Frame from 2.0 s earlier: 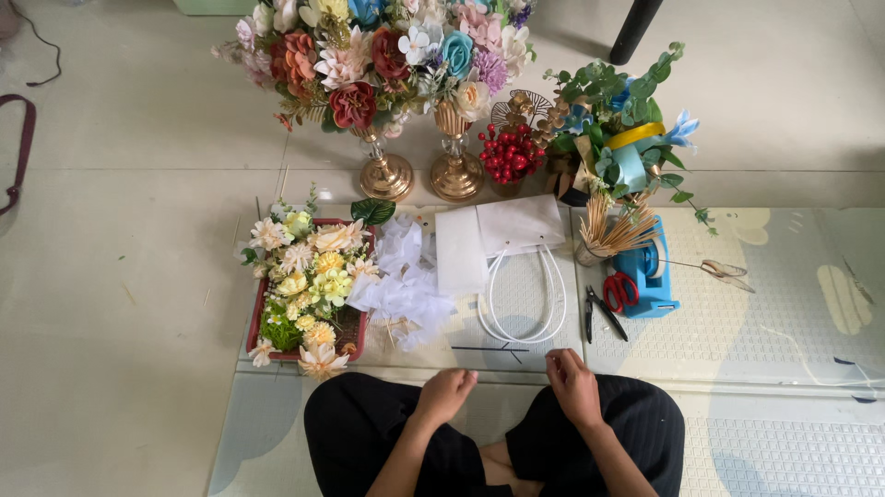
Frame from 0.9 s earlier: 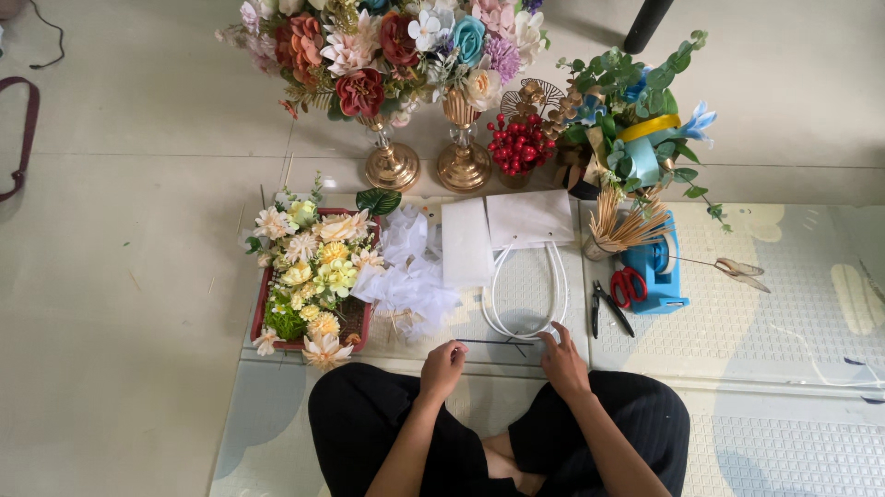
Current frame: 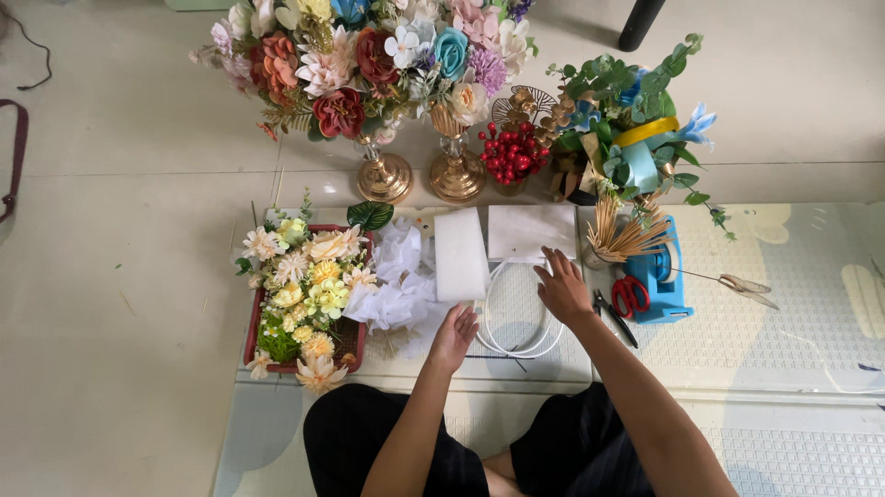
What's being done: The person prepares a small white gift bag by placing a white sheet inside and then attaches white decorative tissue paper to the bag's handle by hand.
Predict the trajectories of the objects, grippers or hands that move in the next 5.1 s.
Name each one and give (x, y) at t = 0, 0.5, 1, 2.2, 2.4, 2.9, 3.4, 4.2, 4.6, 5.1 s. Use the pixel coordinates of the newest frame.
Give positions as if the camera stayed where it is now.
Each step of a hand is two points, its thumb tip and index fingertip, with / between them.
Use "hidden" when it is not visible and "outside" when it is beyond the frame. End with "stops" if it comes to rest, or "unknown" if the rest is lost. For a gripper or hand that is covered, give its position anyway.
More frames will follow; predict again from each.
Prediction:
white gift bag with handles: (531, 233) (531, 229) (536, 266) (521, 342) (516, 342) (515, 345) (508, 342) (511, 334) (519, 335) (517, 343)
left hand: (462, 306)/(466, 304) (456, 279)/(460, 285) (447, 322)/(448, 314) (487, 351)/(483, 316) (489, 359)/(477, 323) (511, 358)/(481, 326) (508, 361)/(478, 327) (489, 344)/(480, 320) (496, 344)/(473, 305) (492, 372)/(465, 325)
right hand: (542, 287)/(538, 272) (537, 275)/(534, 253) (548, 293)/(543, 275) (551, 343)/(544, 332) (550, 335)/(544, 327) (577, 366)/(567, 355) (526, 346)/(513, 331) (515, 321)/(516, 326) (516, 324)/(517, 322) (510, 320)/(511, 320)

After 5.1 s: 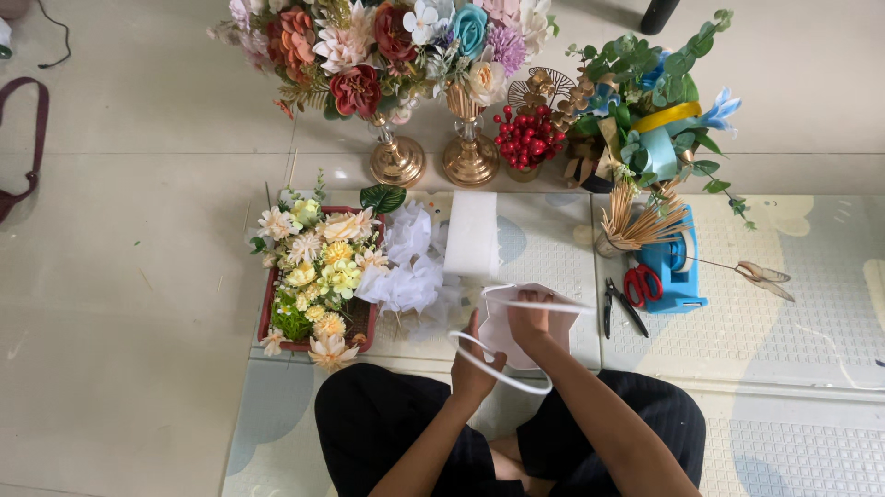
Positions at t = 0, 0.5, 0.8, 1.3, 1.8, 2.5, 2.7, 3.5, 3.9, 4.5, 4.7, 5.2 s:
white gift bag with handles: (526, 327) (514, 319) (514, 319) (500, 312) (500, 313) (483, 326) (484, 325) (496, 312) (498, 316) stops
white foam block: (473, 233) (473, 233) (473, 233) (473, 233) (473, 233) (473, 233) (468, 234) (523, 227) (620, 289) (617, 324) (607, 335) (531, 322)
left hand: (500, 355)/(474, 308) (465, 347)/(492, 313) (484, 311)/(490, 291) (456, 324)/(467, 288) (458, 321)/(461, 287) (441, 320)/(436, 298) (450, 327)/(438, 298) (463, 329)/(449, 291) (465, 335)/(453, 292) (463, 332)/(452, 291) (465, 333)/(454, 291) (473, 344)/(458, 293)
right hand: (519, 305)/(520, 306) (513, 341)/(496, 322) (517, 346)/(493, 328) (513, 308)/(505, 287) (549, 317)/(540, 304) (479, 261)/(496, 269) (478, 266)/(494, 268) (566, 250)/(575, 231) (659, 284)/(692, 280) (677, 306)/(698, 311) (661, 317)/(682, 318) (594, 301)/(617, 302)

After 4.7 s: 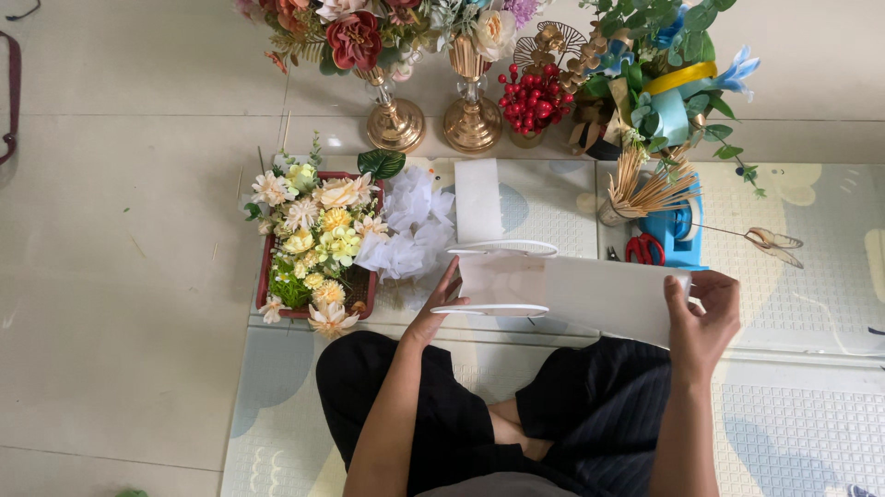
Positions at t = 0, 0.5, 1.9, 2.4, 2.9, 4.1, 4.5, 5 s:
white foam block: (615, 298) (535, 286) (507, 284) (503, 284) (509, 279) stops
white foam block: (478, 200) (478, 200) (478, 200) (478, 200) (478, 200) (604, 200) (663, 297) (566, 294)
left hand: (469, 299)/(457, 256) (477, 309)/(461, 259) (478, 306)/(462, 256) (475, 309)/(460, 259) (443, 237)/(454, 227) (467, 287)/(466, 265) (479, 307)/(468, 265) (486, 316)/(464, 260)
right hand: (671, 280)/(692, 281) (602, 265)/(625, 266) (527, 296)/(541, 282) (532, 287)/(527, 281) (545, 235)/(536, 227) (623, 239)/(653, 209) (698, 310)/(726, 286) (590, 292)/(609, 276)

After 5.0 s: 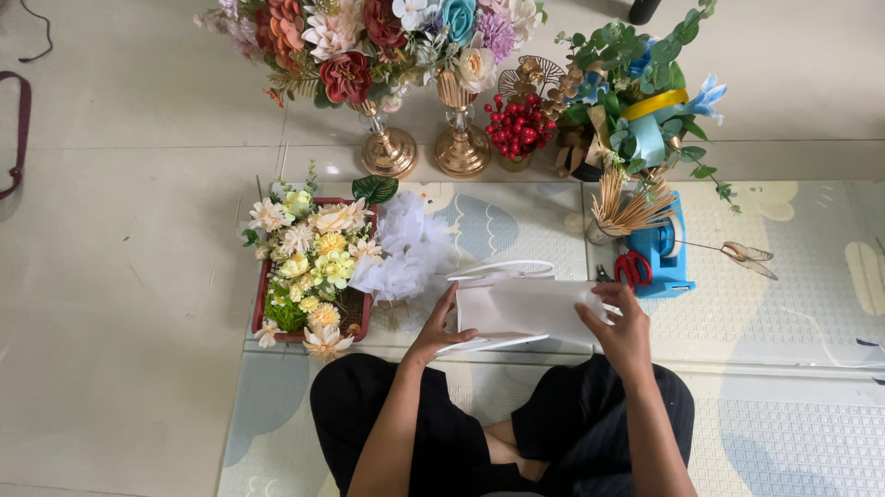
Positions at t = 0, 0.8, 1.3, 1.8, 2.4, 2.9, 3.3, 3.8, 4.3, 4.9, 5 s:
white gift bag with handles: (501, 308) (504, 303) (506, 305) (507, 303) (507, 273) (506, 264) (498, 269) stops
white foam block: (548, 309) (502, 300) (503, 304) (487, 273) stops
white tissue tuft on a stick: hidden hidden hidden hidden hidden hidden hidden (391, 279) (392, 275) (386, 266) (387, 261)
left hand: (479, 335)/(456, 281) (480, 331)/(456, 279) (481, 331)/(458, 279) (474, 319)/(453, 284) (464, 280)/(454, 263) (462, 277)/(460, 269) (441, 294)/(441, 287) (397, 314)/(390, 313) (397, 307)/(393, 306) (387, 302)/(383, 292) (389, 298)/(386, 287)
right hand: (577, 308)/(595, 292) (543, 302)/(553, 287) (533, 311)/(531, 300) (561, 299)/(548, 289) (554, 288)/(557, 267) (554, 276)/(556, 263) (560, 281)/(558, 272) (566, 315)/(558, 301) (571, 318)/(562, 303) (578, 297)/(568, 282) (577, 300)/(567, 284)

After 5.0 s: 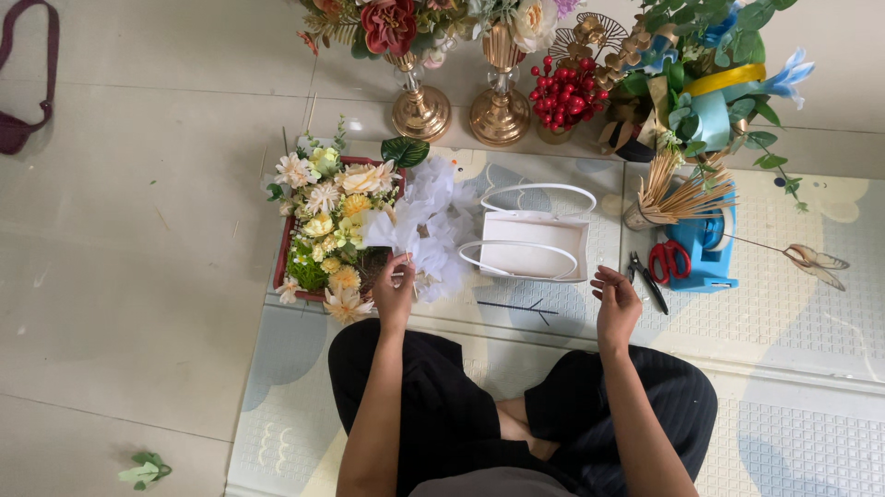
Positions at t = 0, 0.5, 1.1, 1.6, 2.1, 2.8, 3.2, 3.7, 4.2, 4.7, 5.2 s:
white tissue tuft on a stick: (412, 228) (421, 206) (419, 209) (426, 193) (433, 171) (464, 144) (446, 176) (442, 178) (443, 170) (440, 195) (452, 197)
white tissue tuft on a stick: (380, 229) (388, 227) (387, 221) (394, 198) (391, 204) (391, 232) stops
left hand: (411, 266)/(408, 254) (426, 244)/(422, 229) (423, 247)/(418, 226) (426, 242)/(422, 224) (409, 239)/(402, 219) (412, 243)/(411, 236) (473, 199)/(467, 172) (465, 185)/(453, 149) (494, 201)/(495, 197) (483, 222)/(480, 221) (489, 218)/(483, 218)
right hand: (608, 286)/(600, 269) (612, 286)/(601, 269) (562, 273)/(550, 267) (461, 234)/(450, 218) (477, 220)/(466, 197) (494, 217)/(488, 203) (495, 231)/(489, 220) (506, 228)/(498, 219) (520, 216)/(514, 203) (596, 247)/(591, 235) (579, 249)/(577, 232)

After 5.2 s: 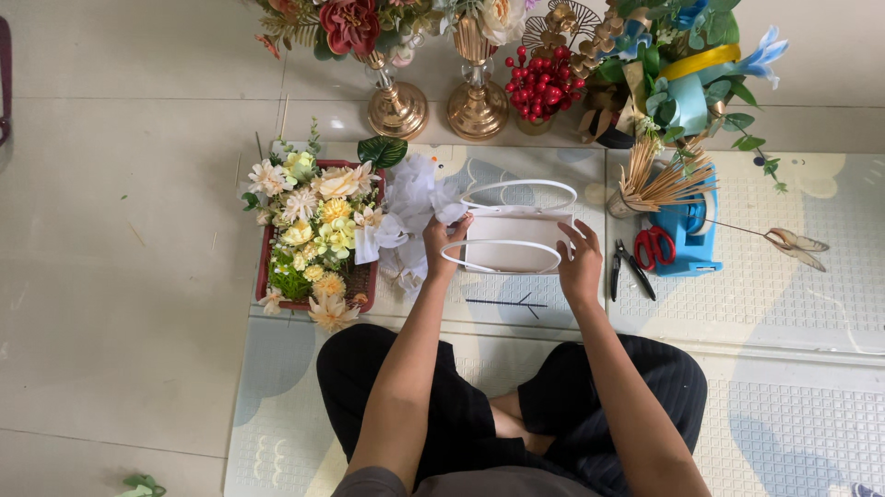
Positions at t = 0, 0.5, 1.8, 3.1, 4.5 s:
white tissue tuft on a stick: (433, 197) (442, 191) (441, 204) (451, 204) (459, 206)

